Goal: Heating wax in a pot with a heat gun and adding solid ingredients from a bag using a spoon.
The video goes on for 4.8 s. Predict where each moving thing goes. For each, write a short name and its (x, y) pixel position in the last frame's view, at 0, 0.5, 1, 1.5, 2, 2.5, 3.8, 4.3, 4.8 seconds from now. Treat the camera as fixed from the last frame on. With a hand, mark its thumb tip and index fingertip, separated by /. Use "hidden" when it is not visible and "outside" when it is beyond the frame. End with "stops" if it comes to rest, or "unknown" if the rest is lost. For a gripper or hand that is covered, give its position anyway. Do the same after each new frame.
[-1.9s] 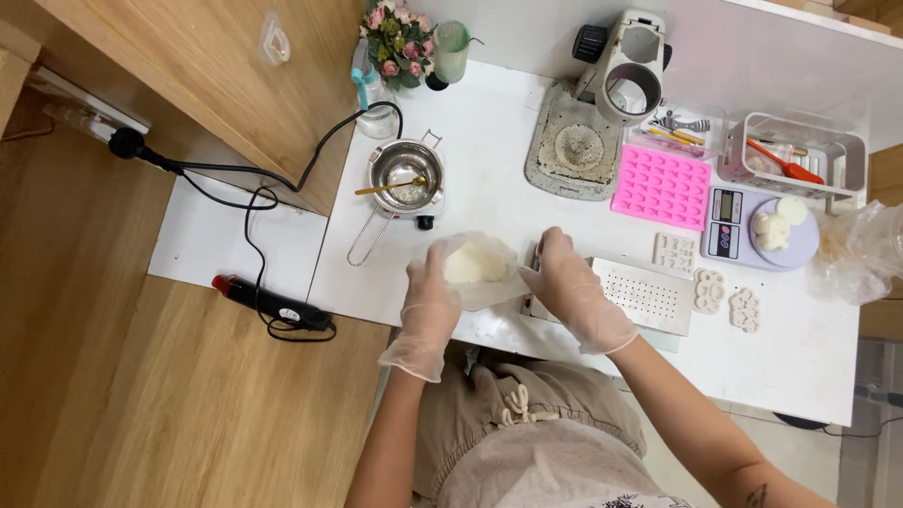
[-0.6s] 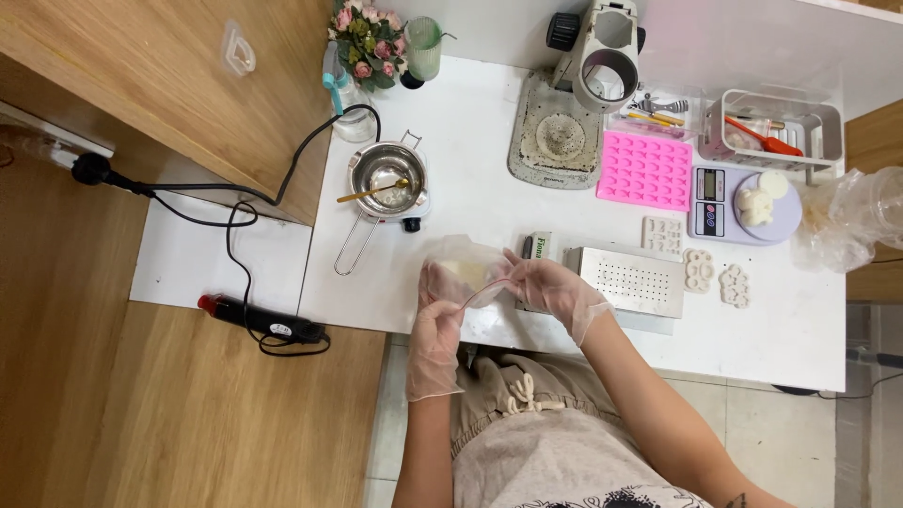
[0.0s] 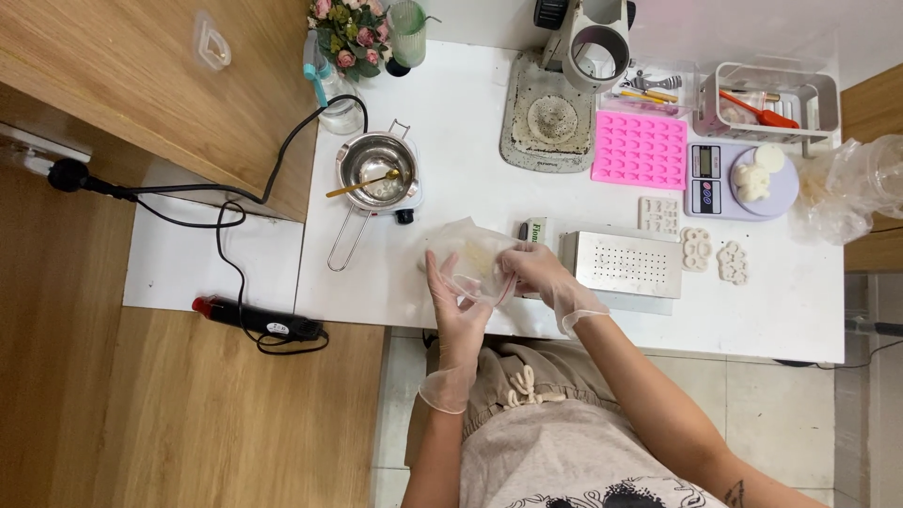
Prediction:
clear plastic bag of white wax flakes: (471, 261) (469, 252) (465, 270) (474, 292) (454, 271) (442, 255) (440, 245) (446, 241) (444, 256)
small gold spoon: (363, 183) (363, 183) (363, 183) (363, 183) (363, 183) (363, 183) (363, 183) (363, 183) (349, 203)
left hand: (491, 309)/(424, 253) (481, 291)/(418, 256) (447, 279)/(430, 287) (441, 274)/(452, 281) (406, 265)/(414, 273) (422, 285)/(416, 277) (430, 271)/(421, 233) (442, 262)/(428, 236) (438, 279)/(425, 258)
right hand: (499, 268)/(498, 261) (510, 235)/(506, 221) (500, 262)/(486, 244) (494, 261)/(494, 266) (487, 244)/(479, 252) (472, 223)/(461, 209) (470, 250)/(442, 223) (460, 252)/(440, 224) (352, 215)/(328, 183)

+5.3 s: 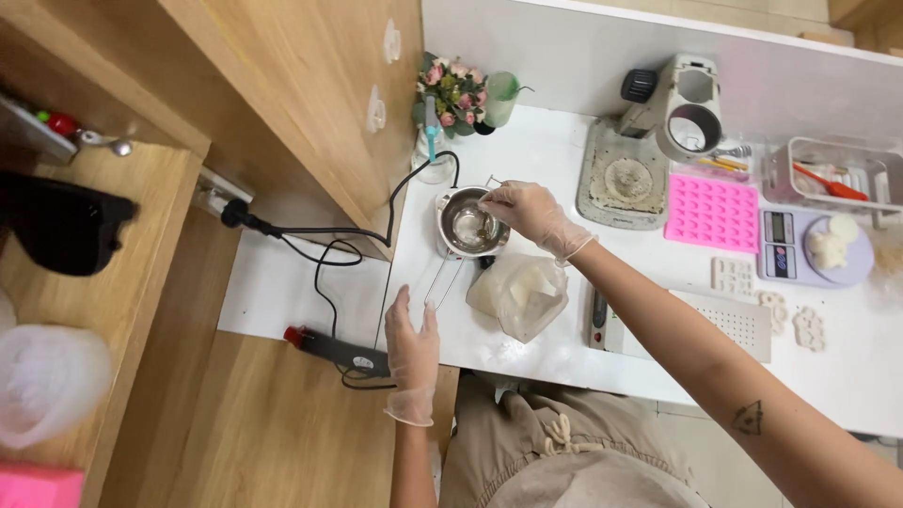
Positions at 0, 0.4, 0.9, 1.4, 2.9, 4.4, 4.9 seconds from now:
small gold spoon: (487, 214) (512, 202) (515, 203) (516, 208) (535, 278) (511, 209) (552, 245)
left hand: (432, 301)/(408, 286) (453, 288)/(425, 262) (450, 293)/(435, 265) (459, 291)/(422, 255) (516, 315)/(508, 282) (500, 295)/(495, 261) (500, 301)/(494, 265)
right hand: (486, 210)/(486, 204) (535, 190)/(528, 188) (551, 189)/(537, 193) (551, 196)/(540, 199) (555, 266)/(543, 272) (519, 214)/(515, 209) (593, 226)/(576, 234)

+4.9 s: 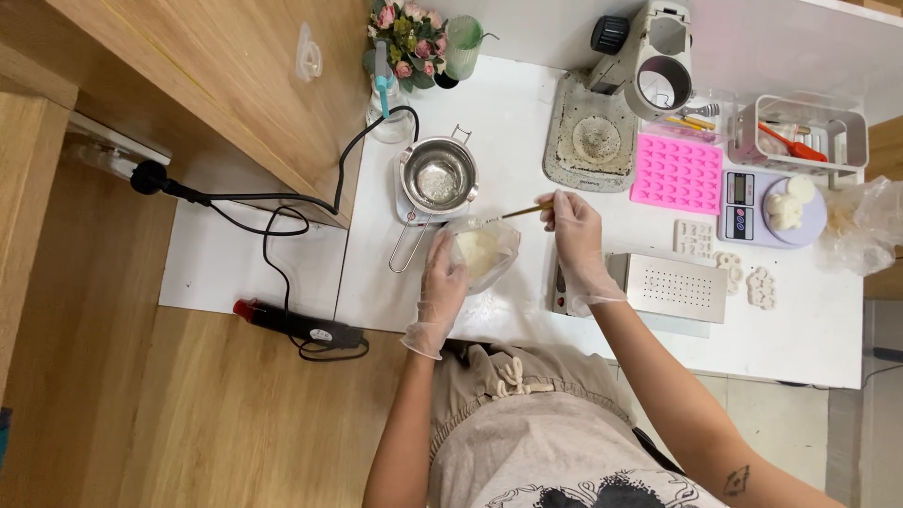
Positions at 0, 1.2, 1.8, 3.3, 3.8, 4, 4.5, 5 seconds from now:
small gold spoon: (514, 213) (516, 244) (512, 197) (499, 255) (516, 242) (518, 237) (516, 221) (493, 174)
left hand: (461, 271)/(455, 233) (472, 284)/(468, 241) (458, 271)/(455, 230) (485, 279)/(479, 246) (472, 280)/(469, 241) (465, 274)/(462, 234) (460, 265)/(455, 225) (459, 263)/(453, 224)
right hand: (557, 193)/(539, 201) (544, 222)/(529, 234) (557, 166)/(536, 180) (513, 243)/(505, 250) (541, 219)/(527, 233) (547, 211)/(533, 226) (552, 191)/(536, 207) (535, 139)/(515, 155)

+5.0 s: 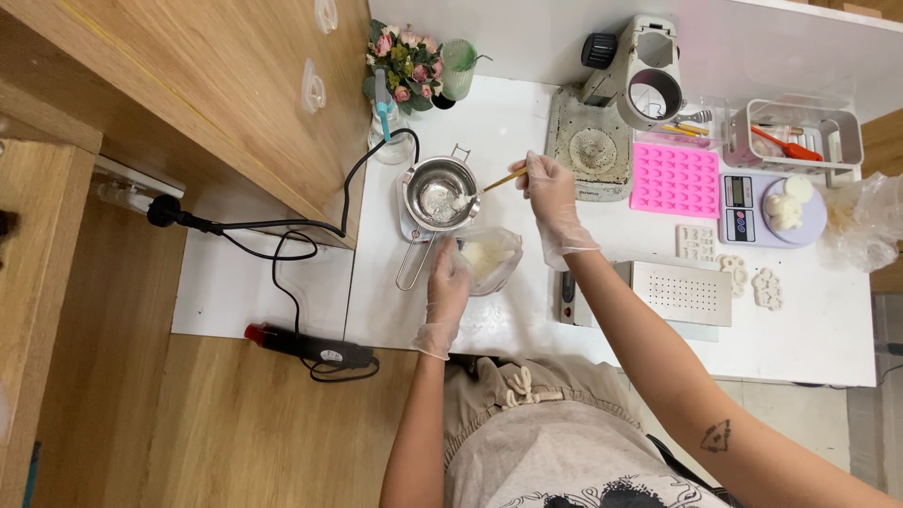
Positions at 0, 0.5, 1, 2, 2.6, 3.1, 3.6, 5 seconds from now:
small gold spoon: (492, 186) (481, 185) (504, 252) (521, 246) (497, 198) (465, 188) (506, 251) (509, 238)
left hand: (464, 274)/(456, 237) (466, 276)/(457, 241) (478, 282)/(467, 245) (473, 281)/(465, 242) (473, 279)/(465, 241) (479, 278)/(468, 238) (481, 281)/(472, 244) (461, 279)/(454, 243)
right hand: (531, 151)/(512, 167) (509, 170)/(495, 174) (515, 258)/(510, 252) (551, 220)/(537, 234) (535, 169)/(518, 183) (470, 189)/(467, 187) (519, 242)/(517, 247) (540, 211)/(526, 226)

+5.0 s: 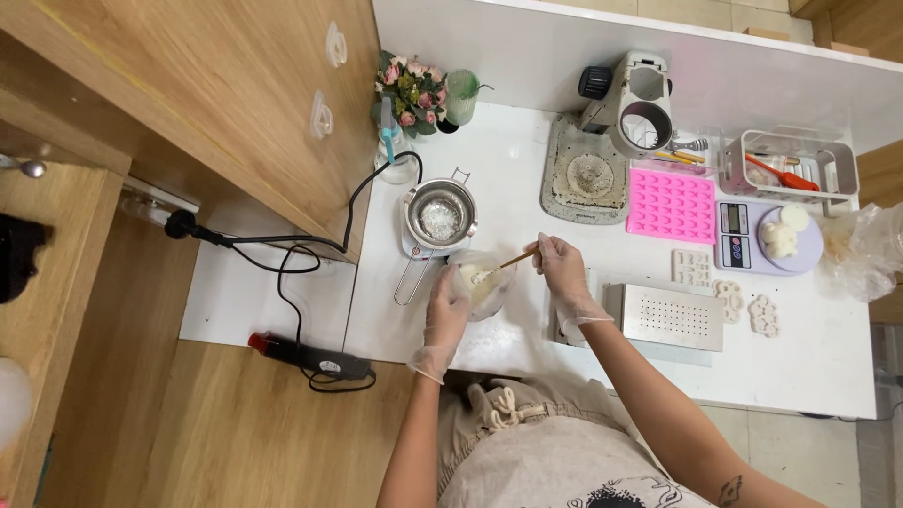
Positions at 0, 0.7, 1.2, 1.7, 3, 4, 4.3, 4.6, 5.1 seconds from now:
small gold spoon: (509, 262) (471, 220) (508, 256) (489, 280) (498, 233) (497, 278) (493, 277) (495, 279) (510, 269)
left hand: (463, 301)/(456, 266) (461, 296)/(453, 261) (465, 302)/(456, 264) (472, 317)/(469, 278) (464, 295)/(456, 256) (469, 311)/(460, 268) (483, 316)/(477, 278) (480, 316)/(472, 278) (467, 305)/(459, 264)
right hand: (541, 236)/(527, 250) (483, 214)/(479, 218) (541, 235)/(525, 247) (504, 268)/(496, 277) (538, 207)/(520, 220) (510, 266)/(505, 273) (514, 267)/(501, 276) (521, 265)/(508, 275) (549, 252)/(532, 263)

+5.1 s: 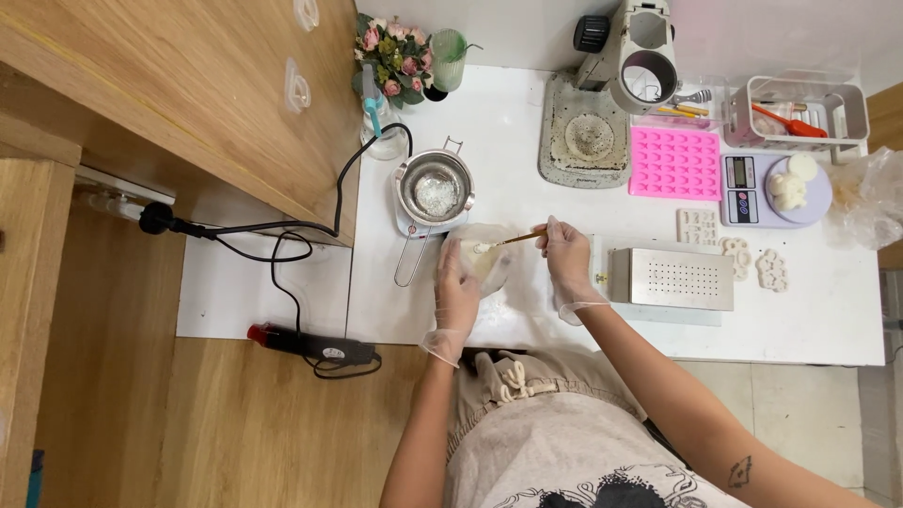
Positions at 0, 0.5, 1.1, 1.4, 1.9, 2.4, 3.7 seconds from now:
small gold spoon: (512, 240) (512, 231) (461, 169) (482, 182) (498, 251) (510, 250) (462, 183)
right hand: (552, 220)/(535, 232) (550, 204)/(533, 218) (469, 161)/(464, 166) (519, 168)/(500, 173) (510, 241)/(507, 245) (532, 231)/(519, 244) (478, 162)/(464, 177)

